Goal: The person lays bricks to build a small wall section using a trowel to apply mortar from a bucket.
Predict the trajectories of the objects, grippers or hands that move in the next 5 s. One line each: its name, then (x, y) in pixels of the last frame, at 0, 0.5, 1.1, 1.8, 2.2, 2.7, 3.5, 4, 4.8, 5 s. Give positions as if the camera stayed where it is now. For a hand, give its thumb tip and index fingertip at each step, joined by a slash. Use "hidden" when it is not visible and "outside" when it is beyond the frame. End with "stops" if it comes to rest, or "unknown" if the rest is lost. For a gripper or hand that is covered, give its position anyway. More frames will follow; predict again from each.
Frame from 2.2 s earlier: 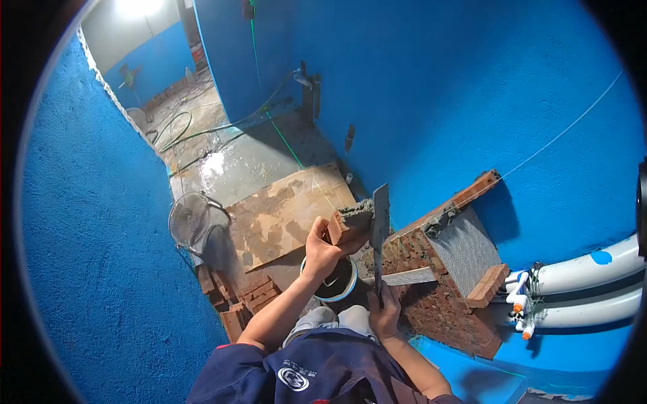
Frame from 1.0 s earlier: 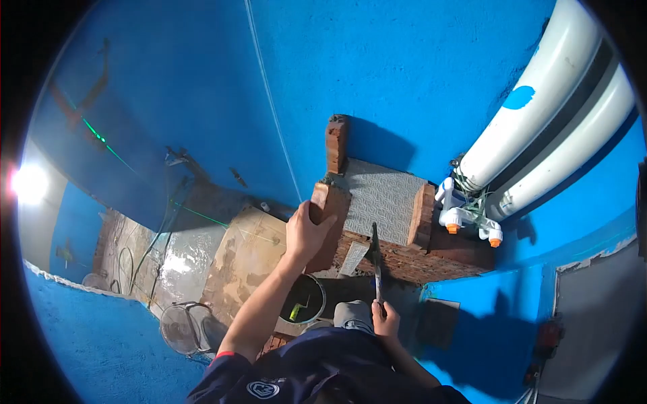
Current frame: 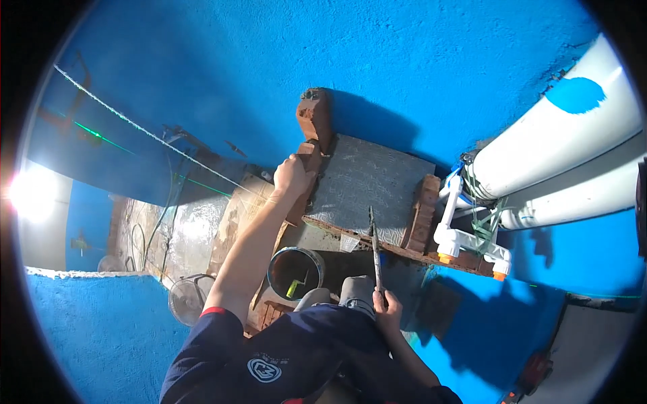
metal bricklaying trowel: (376, 255) (364, 254) (342, 256) (311, 272) (313, 252) (314, 252) (325, 260) (323, 258) (321, 263) (317, 261)
red brick: (304, 177) (303, 178) (303, 178) (300, 181) (300, 181) (303, 180) (304, 179) (282, 192) (290, 180) (307, 170)
left hand: (312, 174)/(295, 165) (313, 173)/(293, 160) (311, 174)/(291, 159) (311, 173)/(290, 158) (311, 173)/(290, 157) (316, 172)/(298, 158) (329, 186)/(316, 162) (284, 283)/(283, 280) (312, 211)/(304, 189) (320, 184)/(299, 158)
right hand: (377, 294)/(378, 297) (372, 289)/(374, 291) (361, 291)/(366, 292) (336, 288)/(344, 290) (337, 275)/(347, 286) (341, 275)/(351, 287) (341, 291)/(340, 299) (342, 290)/(340, 298) (337, 292)/(335, 299) (336, 293)/(333, 300)

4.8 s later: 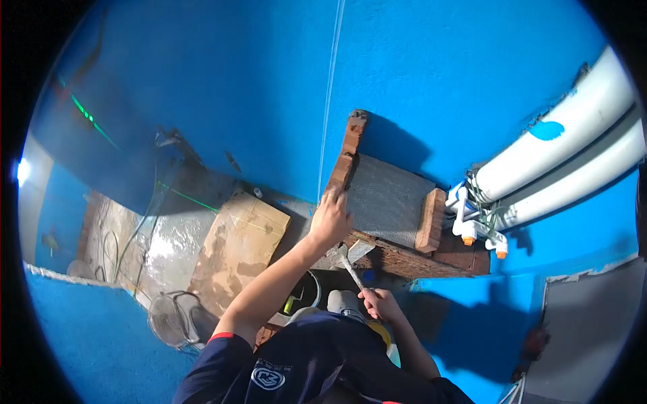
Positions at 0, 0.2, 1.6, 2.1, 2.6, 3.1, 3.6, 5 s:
metal bricklaying trowel: (348, 266) (343, 264) (385, 265) (338, 280) (297, 295) (289, 304) (316, 283) (371, 280)
red brick: (338, 184) (341, 179) (337, 234) (281, 292) (266, 310) (259, 312) (271, 297) (331, 187)
left hand: (348, 215)/(343, 195) (348, 194)/(331, 169) (330, 253)/(320, 238) (280, 311)/(272, 301) (268, 326)/(257, 313) (261, 324)/(250, 308) (270, 314)/(259, 297) (335, 185)/(325, 166)
right hand: (366, 291)/(361, 299) (363, 292)/(358, 301) (404, 292)/(399, 299) (372, 304)/(376, 307) (325, 311)/(331, 313) (325, 320)/(331, 320) (343, 300)/(343, 298) (392, 301)/(393, 310)

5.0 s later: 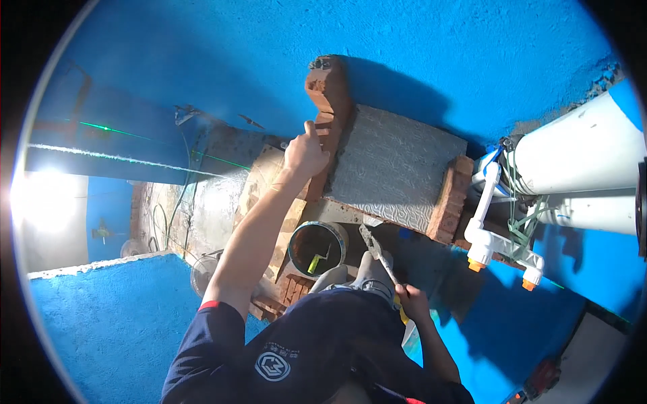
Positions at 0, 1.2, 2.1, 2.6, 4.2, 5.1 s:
metal bricklaying trowel: (380, 258) (370, 280) (375, 283) (397, 195) stops
red brick: (320, 154) (320, 159) (320, 159) (320, 159) (376, 164) (376, 171)
left hand: (324, 152)/(308, 130) (286, 297)/(282, 293) (299, 295)/(297, 288) (284, 280)/(280, 274) (381, 173)/(361, 152) (332, 94)/(317, 82)
right hand: (398, 286)/(401, 294) (379, 311)/(384, 321) (378, 324)/(381, 333) (386, 231)/(389, 238) (384, 241)/(389, 243) (382, 241)/(383, 242)

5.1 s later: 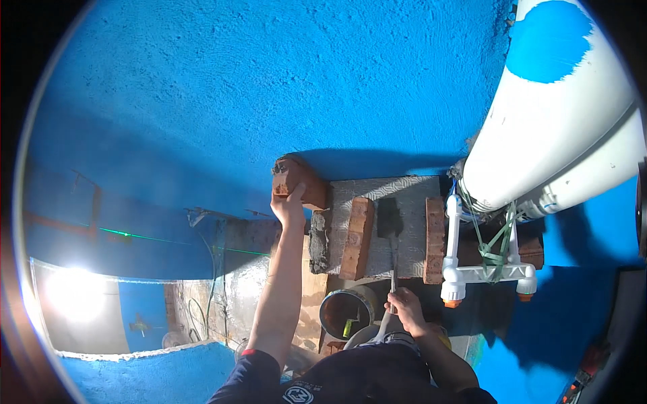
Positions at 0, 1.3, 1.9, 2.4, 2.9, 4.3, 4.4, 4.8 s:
metal bricklaying trowel: (393, 246) (396, 238) (333, 209) (342, 181) (346, 174) (341, 180) (345, 179) (356, 194)
red brick with mortared end: (300, 183) (269, 222) (262, 357) (277, 389) (276, 390) (257, 387) (257, 382) (264, 341)
left hand: (302, 184)/(288, 176) (277, 230)/(259, 212) (277, 367)/(262, 351) (278, 397)/(268, 389) (278, 397)/(266, 391) (280, 387)/(269, 381) (280, 381)/(268, 374) (285, 347)/(269, 331)
right hand: (390, 295)/(391, 296) (402, 299)/(405, 301) (370, 256)/(379, 239) (362, 180)/(383, 176) (363, 173)/(383, 168) (360, 180)/(381, 188) (365, 177)/(386, 184) (387, 228)/(397, 248)

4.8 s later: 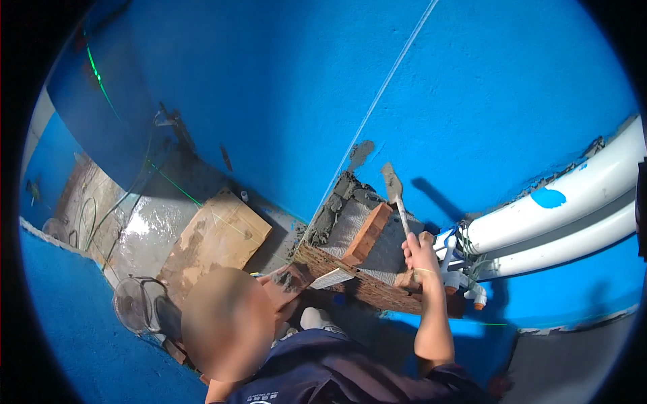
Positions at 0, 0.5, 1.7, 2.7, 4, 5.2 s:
metal bricklaying trowel: (399, 202) (399, 276) (370, 245) (414, 208) (395, 170) (404, 253)
red brick with mortared end: (284, 286) (362, 169) (353, 163) (355, 167) (356, 168) (356, 161)
left hand: (296, 301)/(276, 278) (359, 174)/(351, 160) (355, 165)/(343, 153) (364, 175)/(358, 161) (369, 175)/(362, 161) (368, 244)/(361, 222)
right hand: (409, 235)/(405, 252) (398, 319)/(388, 328) (385, 288)/(384, 284) (428, 261)/(424, 258) (415, 207)/(408, 214) (403, 291)/(394, 294)

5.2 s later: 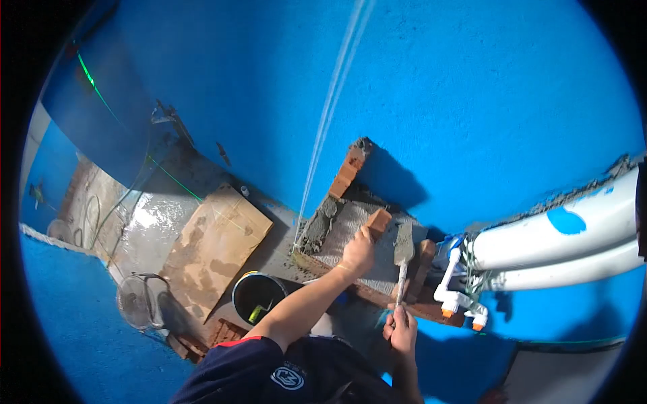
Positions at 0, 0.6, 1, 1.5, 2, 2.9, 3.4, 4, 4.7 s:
metal bricklaying trowel: (403, 266) (388, 273) (379, 284) (364, 289) (316, 310) (309, 274) (313, 303) (367, 302) (374, 269)
red brick: (371, 231) (324, 219) (323, 212) (322, 215) (320, 214) (317, 213) (326, 213) (326, 221) (326, 221)
left hand: (366, 251)/(359, 227) (321, 235)/(309, 207) (318, 226)/(309, 199) (322, 220)/(311, 201) (326, 219)/(311, 197) (324, 219)/(311, 196) (336, 234)/(327, 205) (329, 259)/(320, 263) (333, 249)/(331, 252)
right hand: (400, 308)/(390, 309) (383, 318)/(376, 318) (373, 325)/(366, 327) (358, 331)/(355, 336) (340, 334)/(346, 336) (331, 294)/(336, 298) (336, 328)/(344, 334) (366, 349)/(364, 350) (378, 318)/(377, 315)

